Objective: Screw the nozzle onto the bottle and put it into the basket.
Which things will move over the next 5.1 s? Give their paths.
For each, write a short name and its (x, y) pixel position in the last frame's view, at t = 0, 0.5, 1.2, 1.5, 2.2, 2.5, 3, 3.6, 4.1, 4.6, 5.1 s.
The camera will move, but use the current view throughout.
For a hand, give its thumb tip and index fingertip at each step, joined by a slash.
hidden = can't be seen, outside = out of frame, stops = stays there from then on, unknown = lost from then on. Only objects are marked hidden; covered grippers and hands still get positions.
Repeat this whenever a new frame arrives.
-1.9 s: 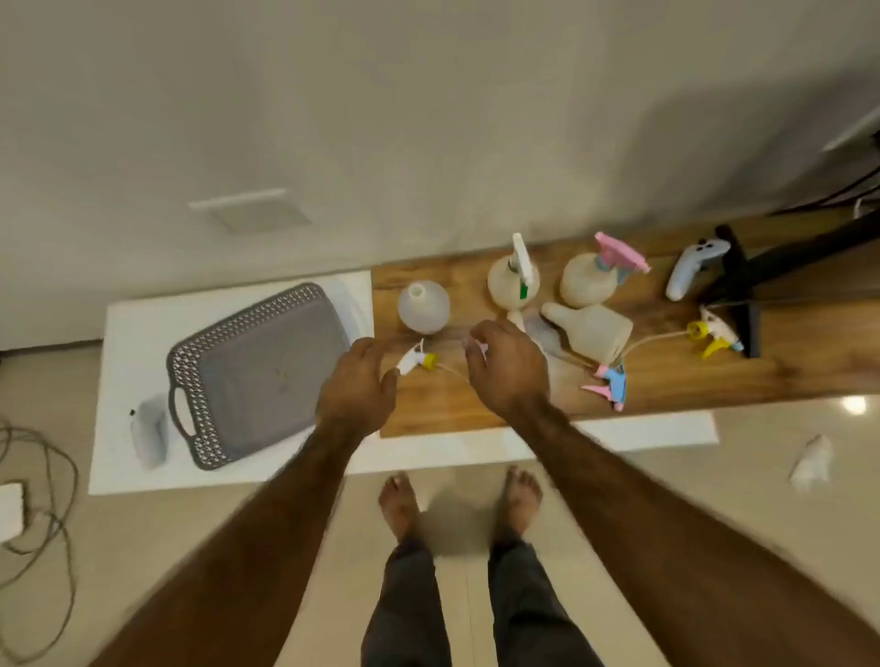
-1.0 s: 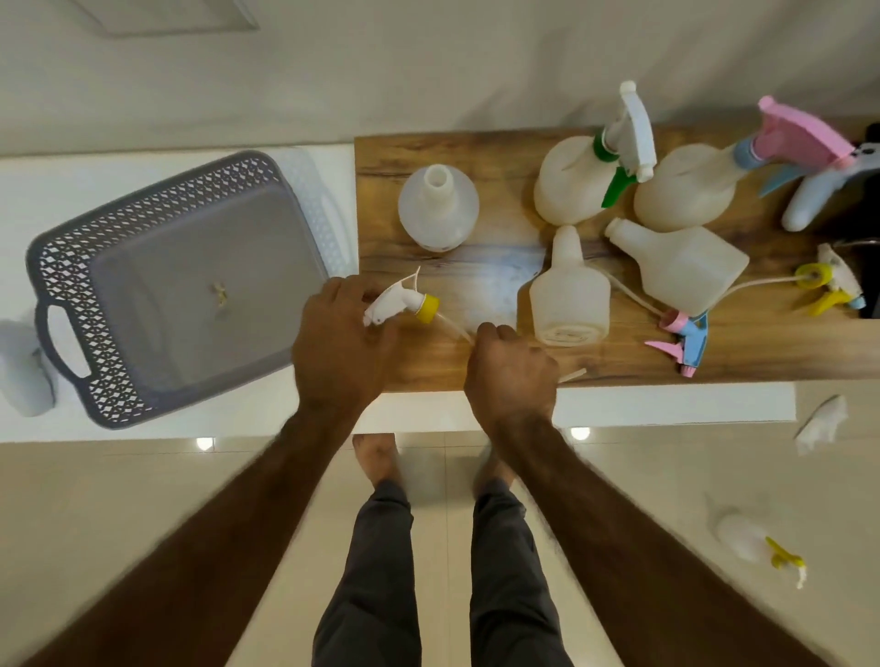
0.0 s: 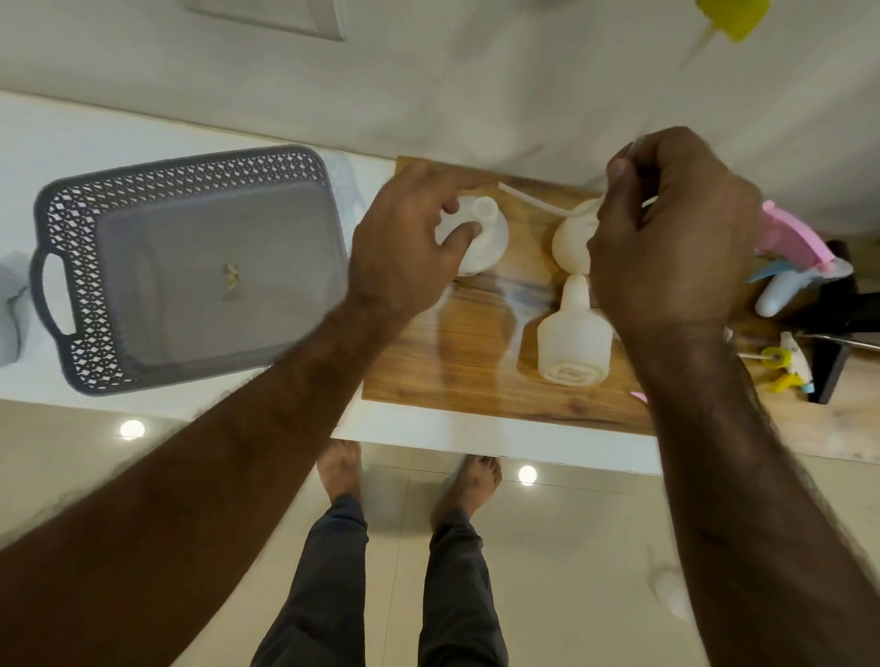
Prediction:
clear round bottle: (477, 234) (492, 250) (489, 244) (486, 246) (472, 222) (472, 222) (482, 243) (482, 247) (472, 251) stops
white nozzle with yellow collar: (736, 14) (699, 40) (659, 68) (601, 67) (497, 87) (490, 87) (497, 193) (497, 189) (493, 194) stops
left hand: (475, 225)/(472, 179) (511, 207)/(491, 215) (501, 208)/(490, 186) (493, 201)/(482, 202) (479, 209)/(471, 157) (486, 161)/(470, 135) (490, 219)/(486, 181) (490, 217)/(474, 188) (478, 237)/(477, 207) stops
right hand: (631, 152)/(615, 163) (598, 141)/(586, 153) (564, 156)/(553, 169) (524, 156)/(519, 169) (487, 217)/(503, 191) (519, 194)/(545, 140) (495, 204)/(498, 167) (489, 218)/(495, 204) (469, 221)/(486, 209) (463, 215)/(491, 209) (461, 210)/(501, 214)

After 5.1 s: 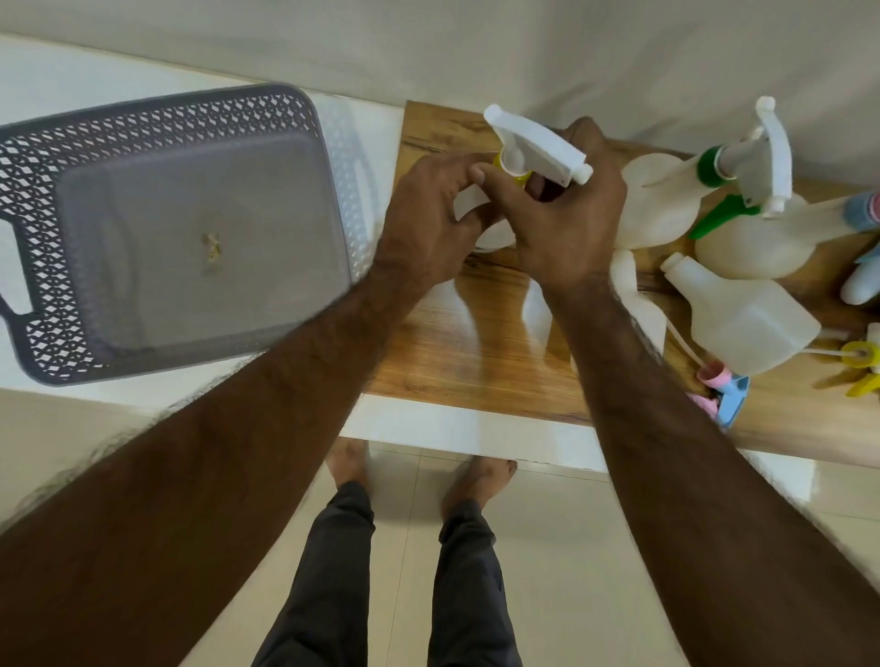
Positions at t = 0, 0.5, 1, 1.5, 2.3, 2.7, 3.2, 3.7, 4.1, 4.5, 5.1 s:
clear round bottle: (488, 220) (490, 222) (486, 220) (484, 218) (197, 145) (242, 170) (286, 163) stops
white nozzle with yellow collar: (532, 146) (532, 146) (529, 151) (522, 152) (242, 55) (265, 118) (212, 112) stops
frosted white bottle: (639, 316) (639, 316) (639, 316) (639, 316) (639, 316) (639, 316) (639, 316) (639, 316) (594, 326) (520, 302) (520, 269)
blue nozzle with pink trigger: (726, 396) (726, 396) (726, 396) (726, 396) (726, 396) (726, 396) (726, 396) (726, 396) (726, 396) (699, 389) (689, 426)
left hand: (499, 200)/(499, 163) (500, 198)/(500, 168) (502, 202)/(495, 162) (502, 198)/(493, 165) (224, 123)/(216, 81) (257, 158)/(257, 119) (269, 209)/(238, 193) (681, 347)/(577, 299) (630, 366)/(544, 307) (525, 298)/(478, 268) (508, 223)/(491, 230)
right hand: (482, 164)/(534, 170) (478, 180)/(523, 154) (496, 178)/(523, 166) (490, 173)/(519, 167) (144, 71)/(219, 85) (223, 124)/(257, 127) (383, 212)/(401, 185) (726, 401)/(729, 396) (733, 390)/(761, 400) (696, 387)/(712, 396) (682, 429)/(702, 418)

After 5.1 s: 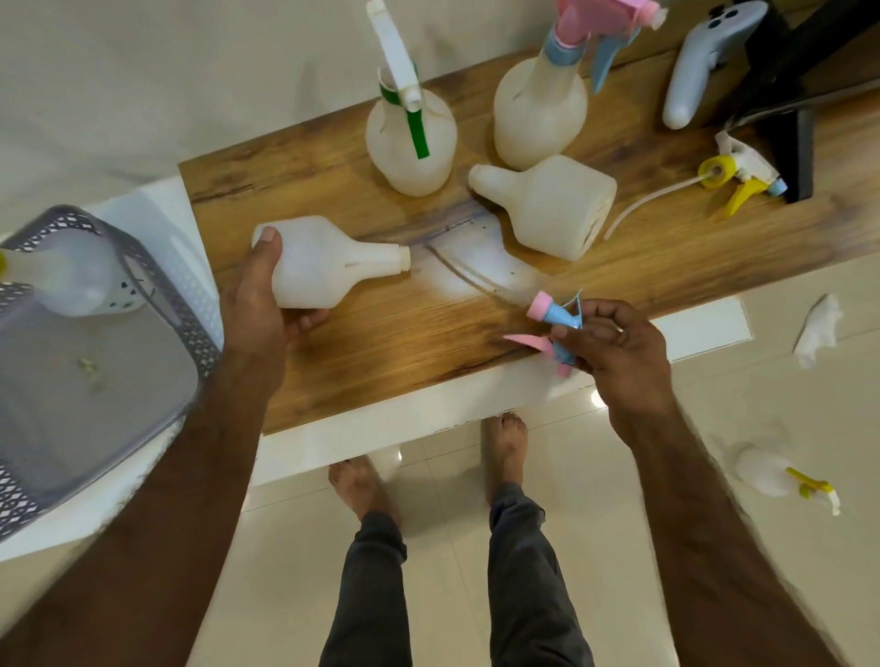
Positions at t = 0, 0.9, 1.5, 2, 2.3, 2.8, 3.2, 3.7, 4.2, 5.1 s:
frosted white bottle: (323, 261) (306, 261) (370, 272) (374, 281) (383, 275) (409, 291) (435, 286) (448, 304) (457, 299) (448, 302)
blue nozzle with pink trigger: (557, 326) (555, 324) (494, 291) (491, 277) (502, 269) (513, 247) (528, 173) (558, 178) (582, 197) (584, 210)
left hand: (268, 230)/(276, 241) (239, 221)/(278, 238) (313, 241)/(336, 249) (312, 256)/(346, 264) (328, 251)/(357, 263) (365, 258)/(416, 298) (392, 255)/(448, 290) (373, 281)/(455, 309) (400, 276)/(450, 296) (365, 254)/(435, 277)
right hand: (558, 331)/(575, 311) (555, 324)/(559, 301) (491, 290)/(493, 278) (494, 273)/(493, 264) (507, 260)/(504, 254) (496, 281)/(498, 248) (486, 221)/(506, 230) (508, 220)/(507, 228) (536, 232)/(540, 248) (536, 241)/(536, 263)

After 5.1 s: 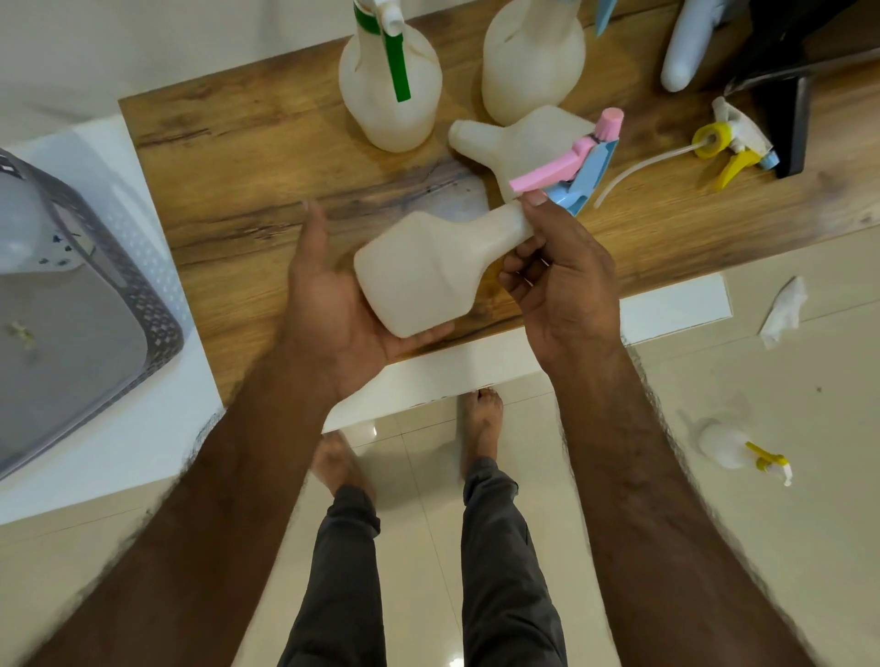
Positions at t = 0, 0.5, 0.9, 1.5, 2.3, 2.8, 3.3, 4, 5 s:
frosted white bottle: (429, 268) (435, 266) (428, 260) (207, 327) outside outside outside outside hidden
blue nozzle with pink trigger: (580, 169) (582, 172) (577, 155) (297, 153) outside outside outside outside hidden
frosted white bottle: (529, 146) (529, 146) (529, 146) (529, 146) (529, 146) (529, 146) (529, 146) (529, 146) (540, 165)
left hand: (337, 211)/(414, 241) (392, 233)/(422, 251) (380, 246)/(385, 229) (280, 404)/(181, 287) (74, 455)/outside outside (81, 424)/(18, 398) unknown
right hand: (526, 204)/(525, 228) (528, 206)/(528, 229) (516, 192)/(516, 216) (248, 202)/(271, 234) outside outside outside (77, 342)/(18, 260) (565, 163)/(612, 119)

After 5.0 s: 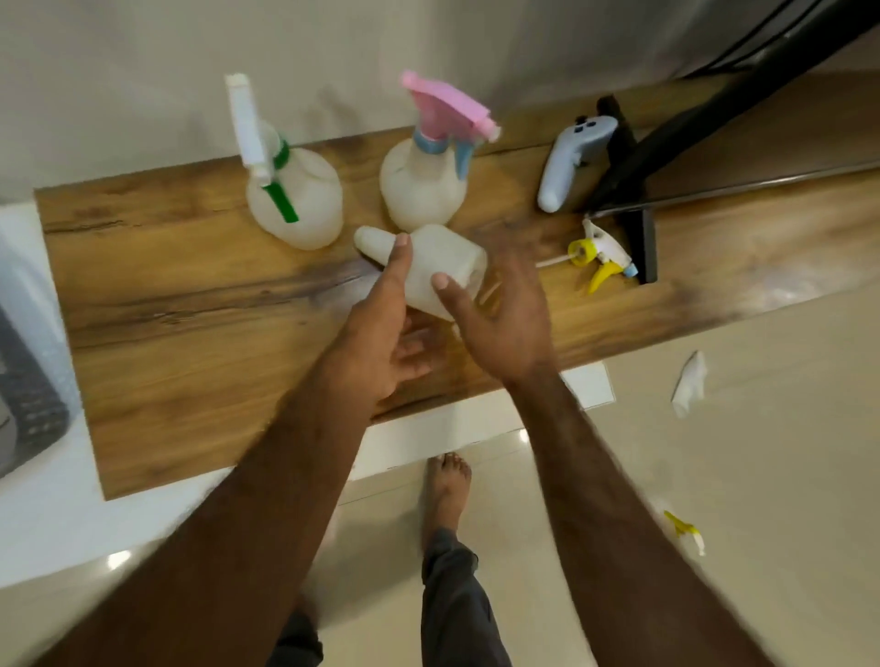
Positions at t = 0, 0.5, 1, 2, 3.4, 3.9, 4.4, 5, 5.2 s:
frosted white bottle: (433, 267) (374, 348) (363, 354) (330, 368) (331, 366) (335, 375) (339, 370) (349, 382) (345, 383)
white nozzle with yellow trigger and blue tip: (604, 254) (604, 254) (597, 243) (558, 281) (451, 269) (460, 264) (452, 239) (472, 258) (467, 257)
left hand: (415, 235)/(427, 286) (425, 367)/(346, 343) (403, 389)/(332, 330) (365, 419)/(295, 341) (356, 417)/(288, 342) (332, 428)/(309, 346) (337, 424)/(312, 339) (348, 432)/(332, 360) (305, 398)/(337, 372)
right hand: (441, 275)/(487, 237) (588, 276)/(565, 294) (466, 437)/(463, 441) (543, 299)/(537, 320) (434, 302)/(447, 331) (428, 328)/(443, 331) (442, 264)/(436, 267) (420, 303)/(422, 285) (413, 310)/(410, 290)

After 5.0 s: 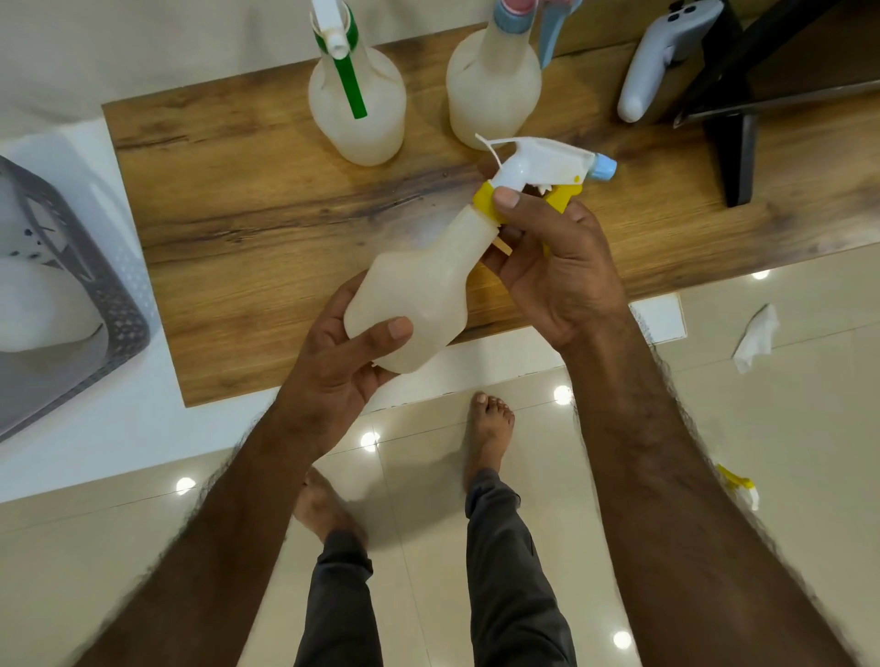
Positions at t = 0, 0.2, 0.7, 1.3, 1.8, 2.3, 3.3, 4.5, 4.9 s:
frosted white bottle: (413, 300) (409, 300) (411, 291) (427, 297) (421, 292) (425, 283) (423, 269) outside outside
white nozzle with yellow trigger and blue tip: (543, 171) (538, 169) (546, 197) (556, 199) (552, 199) (566, 197) (571, 179) outside outside
left hand: (421, 337)/(398, 273) (381, 296)/(400, 289) (351, 274)/(393, 273) (376, 268)/(434, 297) (373, 255)/(448, 309) (343, 262)/(454, 311) (426, 292)/(380, 237) outside outside
right hand: (495, 207)/(500, 184) (488, 214)/(486, 191) (494, 220)/(500, 202) (506, 215)/(509, 199) (505, 215)/(500, 202) (515, 214)/(512, 196) (516, 204)/(516, 195) outside outside

